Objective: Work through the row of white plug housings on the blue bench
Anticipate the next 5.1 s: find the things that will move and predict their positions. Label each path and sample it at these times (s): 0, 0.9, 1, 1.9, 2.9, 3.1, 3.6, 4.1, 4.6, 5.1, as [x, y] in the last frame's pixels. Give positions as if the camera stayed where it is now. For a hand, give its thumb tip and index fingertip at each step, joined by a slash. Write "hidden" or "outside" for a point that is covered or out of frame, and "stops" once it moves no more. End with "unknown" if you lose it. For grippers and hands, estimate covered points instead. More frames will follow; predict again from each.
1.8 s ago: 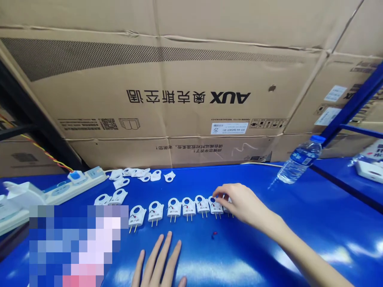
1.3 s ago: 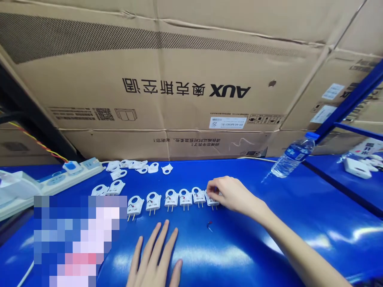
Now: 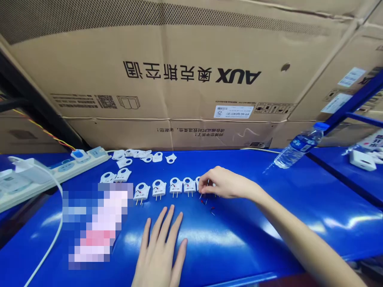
small red and black wire piece: [201, 194] [201, 198] [202, 203] hidden hidden hidden hidden hidden hidden hidden
small red and black wire piece: [157, 188] [157, 188] [157, 188] [157, 188] [157, 188] [155, 186] [158, 180] [177, 194] hidden hidden
left hand: [179, 238]/[184, 211] [180, 238]/[183, 211] [180, 239]/[183, 212] [181, 238]/[183, 213] [180, 236]/[173, 215] stops
right hand: [203, 188]/[201, 192] [200, 193]/[198, 194] [198, 189]/[196, 191] [173, 183]/[170, 186] [159, 182]/[156, 183] [158, 185]/[155, 187] [161, 180]/[158, 181] [178, 193]/[177, 193] [140, 186]/[137, 187] [140, 188]/[138, 190]

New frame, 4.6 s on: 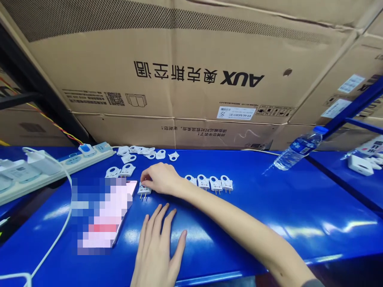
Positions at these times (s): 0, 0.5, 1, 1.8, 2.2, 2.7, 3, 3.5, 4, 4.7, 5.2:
small red and black wire piece: [142, 185] [140, 186] [187, 200] hidden hidden hidden hidden hidden hidden hidden hidden
left hand: [180, 229]/[176, 210] [180, 231]/[176, 210] [181, 230]/[177, 211] [181, 230]/[177, 212] [181, 230]/[177, 212] [182, 230]/[178, 212] [181, 232]/[179, 211] [180, 232]/[178, 211] [179, 232]/[178, 211] [180, 230]/[181, 204] unknown
right hand: [144, 181]/[142, 181] [144, 182]/[142, 184] [187, 196]/[185, 197] [163, 188]/[163, 187] [152, 191]/[149, 189] [154, 192]/[151, 191] [201, 205]/[195, 193] [204, 216]/[210, 196] [199, 224]/[195, 222] [209, 224]/[206, 201] [207, 228]/[211, 198]

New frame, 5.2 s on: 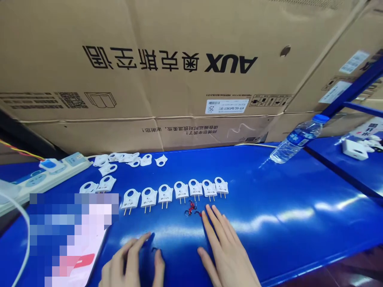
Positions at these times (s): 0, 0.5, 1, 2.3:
right hand: [200, 245]/[202, 213] [201, 245]/[205, 212] [201, 244]/[201, 213] [194, 237]/[187, 209]

